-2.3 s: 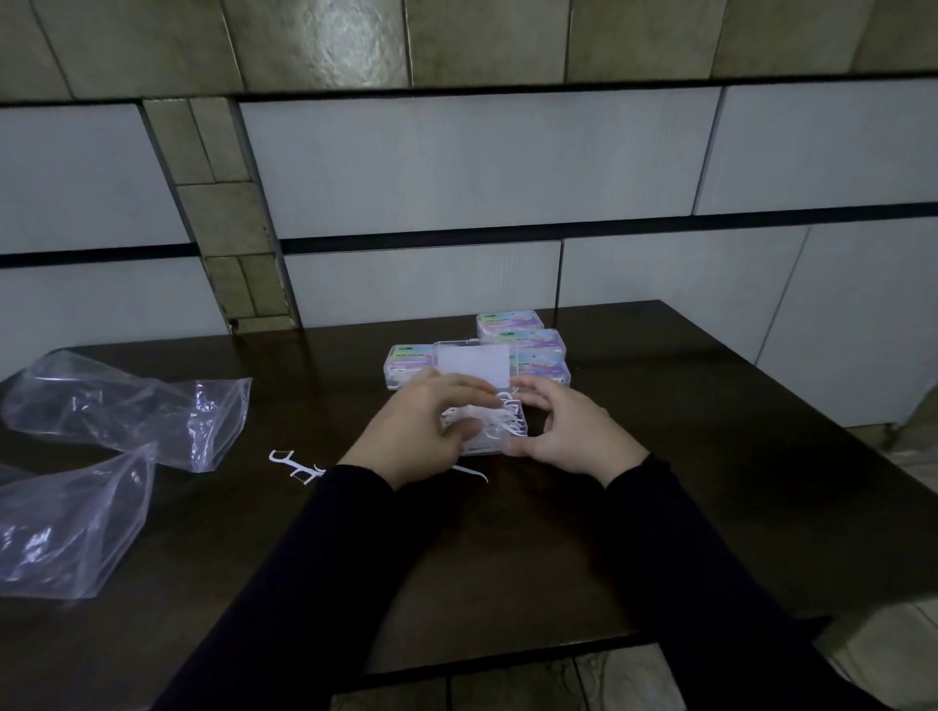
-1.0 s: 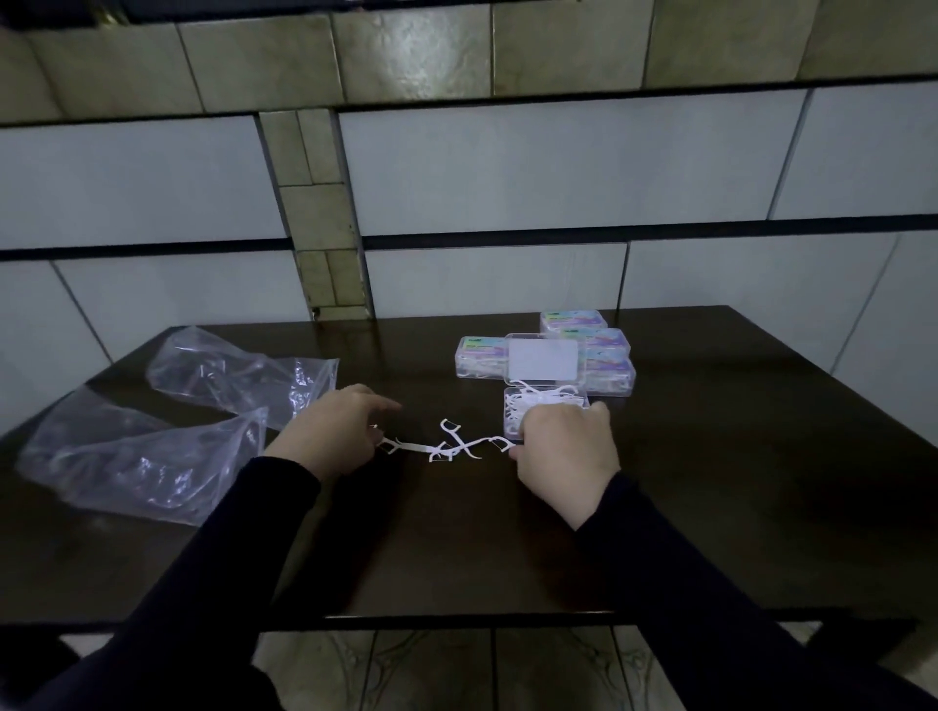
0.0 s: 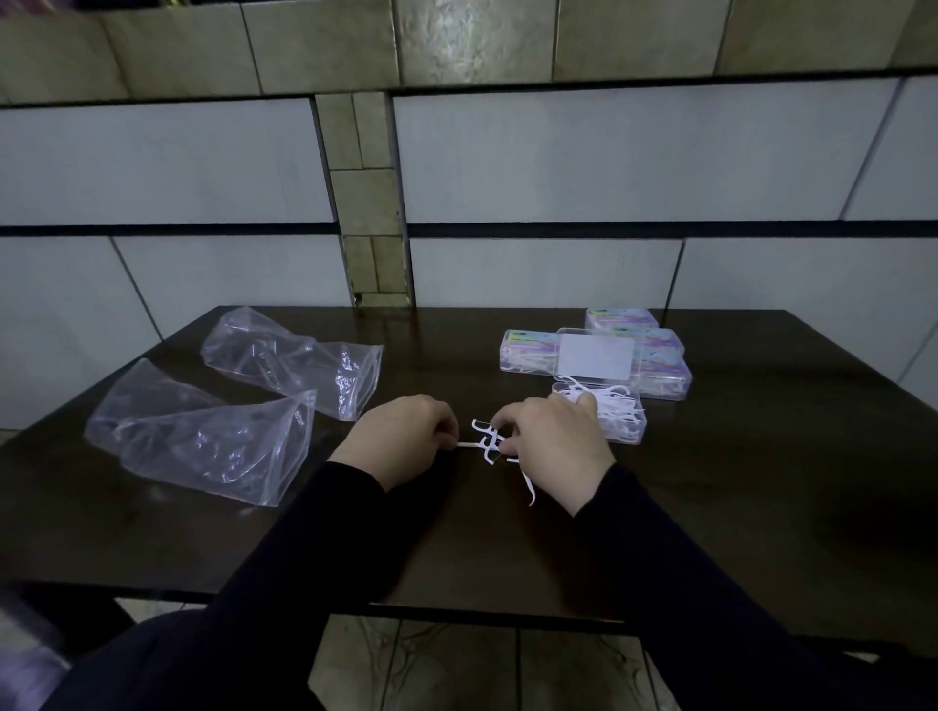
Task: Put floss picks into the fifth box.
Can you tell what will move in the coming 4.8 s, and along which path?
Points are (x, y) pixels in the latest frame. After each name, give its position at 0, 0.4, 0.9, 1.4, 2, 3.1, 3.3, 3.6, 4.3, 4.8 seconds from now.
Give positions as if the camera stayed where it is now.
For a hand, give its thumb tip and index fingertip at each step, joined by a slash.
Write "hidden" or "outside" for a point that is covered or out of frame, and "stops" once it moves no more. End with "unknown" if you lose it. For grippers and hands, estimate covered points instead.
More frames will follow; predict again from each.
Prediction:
bunch of white floss picks: (472, 443) (469, 431) (483, 440) (477, 437) (478, 437) (499, 414) (491, 411) (494, 407) (620, 342) (619, 377)
bunch of white floss picks: (506, 452) (503, 443) (514, 450) (502, 449) (497, 447) (503, 446) (503, 444) (509, 442) (597, 384) hidden
left hand: (451, 434)/(455, 437) (438, 416)/(442, 421) (470, 429)/(474, 419) (454, 441)/(457, 440) (456, 434)/(452, 436) (477, 419)/(472, 403) (467, 419)/(464, 405) (468, 415)/(466, 408) (583, 358)/(582, 360) (576, 380)/(577, 370)
right hand: (497, 431)/(488, 412) (529, 423)/(500, 413) (542, 442)/(542, 441) (510, 445)/(493, 418) (527, 425)/(517, 432) (528, 436)/(539, 438) (525, 436)/(535, 439) (539, 434)/(537, 443) (595, 385)/(592, 376) (625, 373)/(633, 356)

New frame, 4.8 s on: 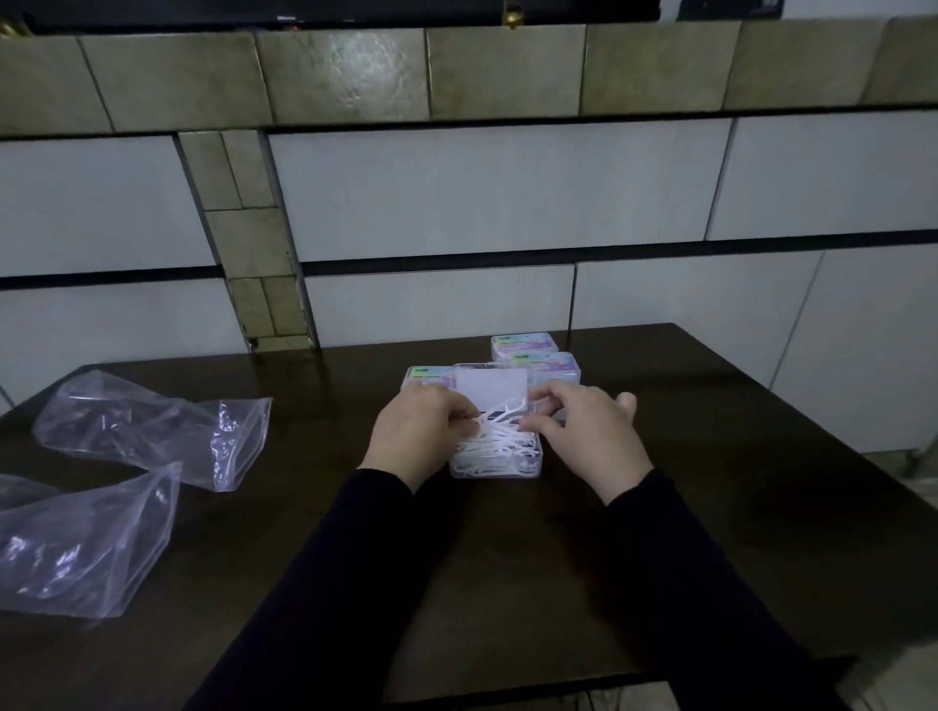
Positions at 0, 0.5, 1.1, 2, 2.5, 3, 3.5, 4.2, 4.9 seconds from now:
bunch of white floss picks: (495, 419) (505, 396) (499, 414) hidden hidden hidden hidden hidden hidden
left hand: (474, 417)/(476, 405) (499, 405)/(500, 396) (480, 404)/(485, 398) (473, 423)/(480, 398) (474, 450)/(485, 445) (479, 437)/(476, 425) (460, 432)/(453, 410) (506, 446)/(491, 400) (480, 401)/(465, 349)
right hand: (520, 405)/(528, 386) (530, 404)/(521, 403) (491, 443)/(526, 390) (515, 418)/(547, 380) (524, 423)/(524, 407) (530, 421)/(524, 397) (502, 429)/(532, 389) (500, 454)/(531, 398) (499, 464)/(537, 390)

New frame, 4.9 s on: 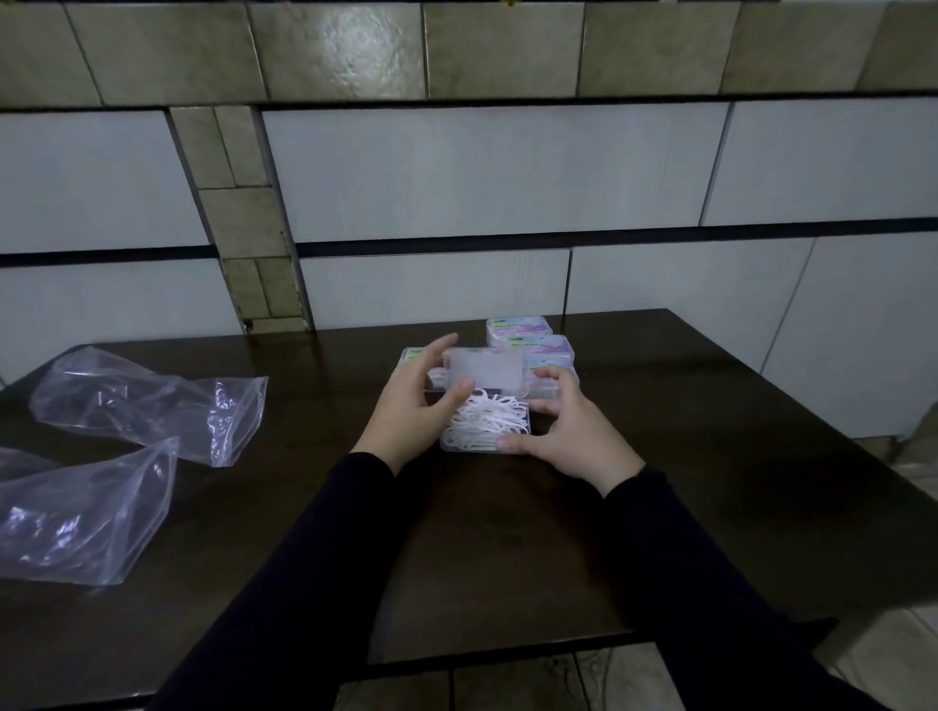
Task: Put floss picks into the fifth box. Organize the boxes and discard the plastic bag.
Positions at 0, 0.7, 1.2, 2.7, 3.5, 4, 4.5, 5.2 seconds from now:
clear floss pick box with pastel label: (485, 415) (494, 420) (498, 420) (482, 422) (482, 424) (477, 420) (447, 407) (447, 407)
clear floss pick box with pastel label: (413, 359) (413, 359) (413, 359) (413, 359) (413, 359) (413, 359) (434, 363) (408, 322)
clear floss pick box with pastel label: (517, 327) (517, 327) (517, 327) (517, 327) (517, 327) (517, 327) (513, 327) (473, 321)
left hand: (473, 380)/(459, 329) (509, 441)/(487, 419) (525, 429)/(493, 410) (466, 435)/(473, 404) (467, 435)/(477, 406) (475, 428)/(470, 398) (431, 373)/(435, 359) (410, 331)/(415, 323)
right hand: (491, 441)/(529, 370) (500, 446)/(513, 383) (514, 446)/(511, 385) (499, 438)/(507, 388) (497, 440)/(505, 393) (495, 436)/(505, 383) (484, 344)/(488, 346) (458, 338)/(464, 332)

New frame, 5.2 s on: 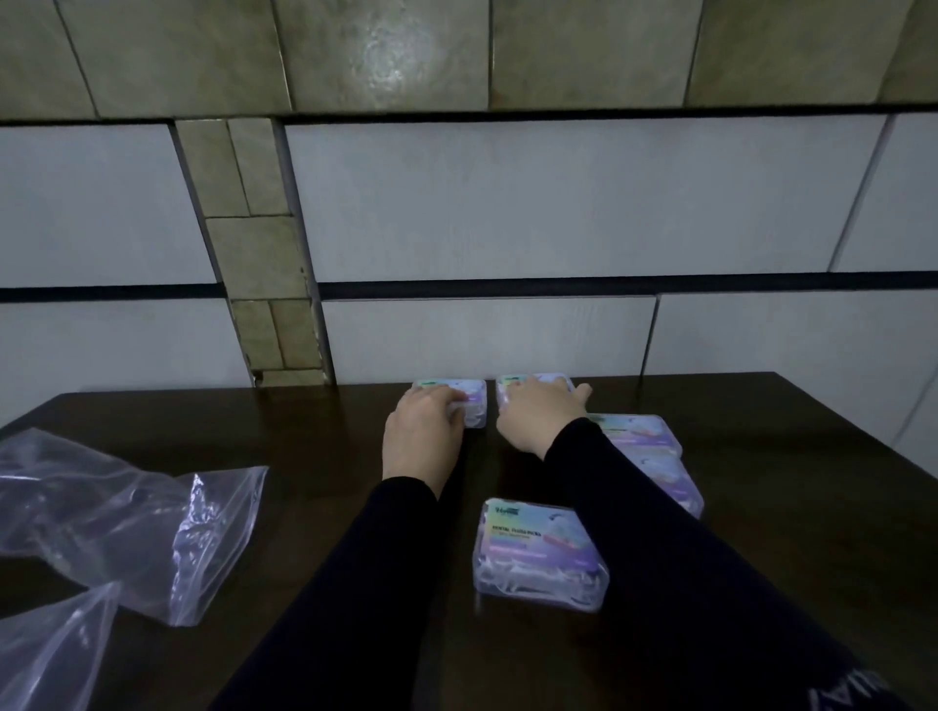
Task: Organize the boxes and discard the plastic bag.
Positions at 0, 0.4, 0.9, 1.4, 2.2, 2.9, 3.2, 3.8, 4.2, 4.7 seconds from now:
clear floss pick box with pastel label: (538, 554) (538, 554) (538, 554) (538, 554) (538, 554) (538, 554) (538, 554) (538, 554) (519, 523) (534, 450)
clear floss pick box with pastel label: (457, 400) (426, 378) (420, 374) stops
clear floss pick box with pastel label: (533, 387) (485, 373) (475, 376) (486, 374) stops
clear floss pick box with pastel label: (635, 434) (635, 434) (635, 434) (635, 434) (591, 408) (559, 379) (557, 378) stops
clear floss pick box with pastel label: (667, 481) (667, 481) (667, 481) (667, 481) (496, 439) (455, 407) (454, 404) (445, 416) stops
left hand: (454, 401)/(460, 387) (418, 380)/(427, 373) (441, 375)/(443, 365) (602, 455)/(590, 465) (486, 434)/(479, 429) (441, 407)/(450, 394) (442, 404)/(451, 393) (470, 458)/(468, 462) (489, 500)/(485, 484) (521, 454)/(507, 426)
right hand: (516, 410)/(520, 398) (468, 393)/(474, 374) (470, 386)/(478, 366) (617, 403)/(607, 413) (548, 424)/(569, 396) (517, 400)/(534, 368) (512, 401)/(528, 361) (540, 418)/(531, 414) (505, 506)/(512, 488) (552, 451)/(557, 430)

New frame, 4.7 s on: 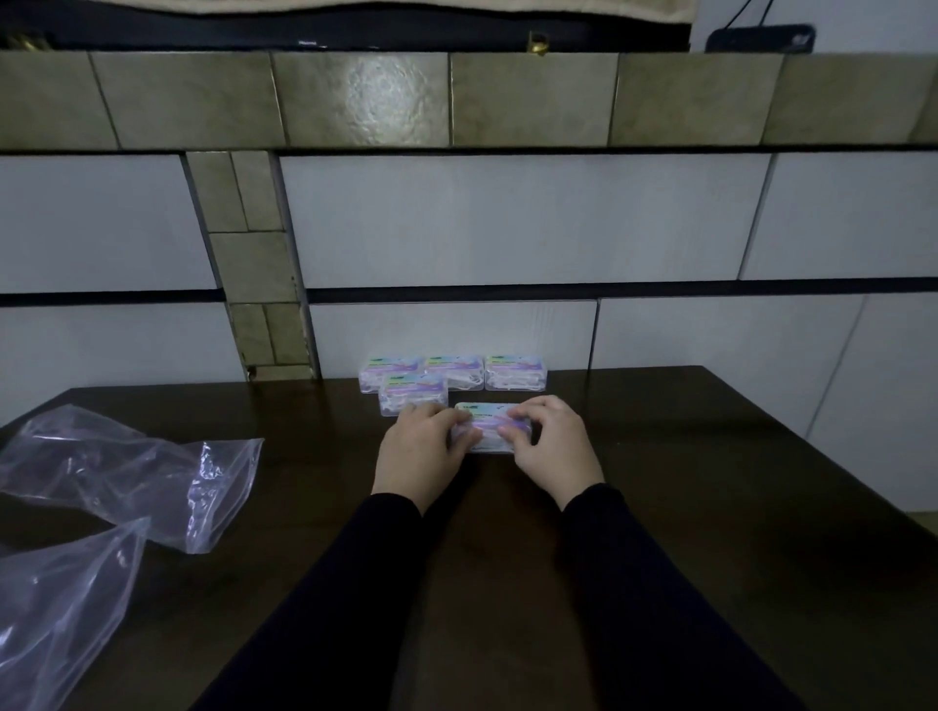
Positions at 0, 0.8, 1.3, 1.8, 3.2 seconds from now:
clear floss pick box with pastel label: (490, 427) (488, 397) (487, 387) (495, 388) (495, 388)
clear plastic bag: (132, 475) (132, 475) (132, 475) (154, 465) outside
clear plastic bag: (62, 616) (62, 616) (62, 616) (62, 616) outside
left hand: (475, 426)/(466, 405) (474, 386)/(466, 375) (432, 405)/(432, 399) (194, 456)/(164, 430) outside
right hand: (501, 423)/(506, 408) (495, 385)/(500, 372) (459, 409)/(461, 396) (233, 442)/(232, 422) outside

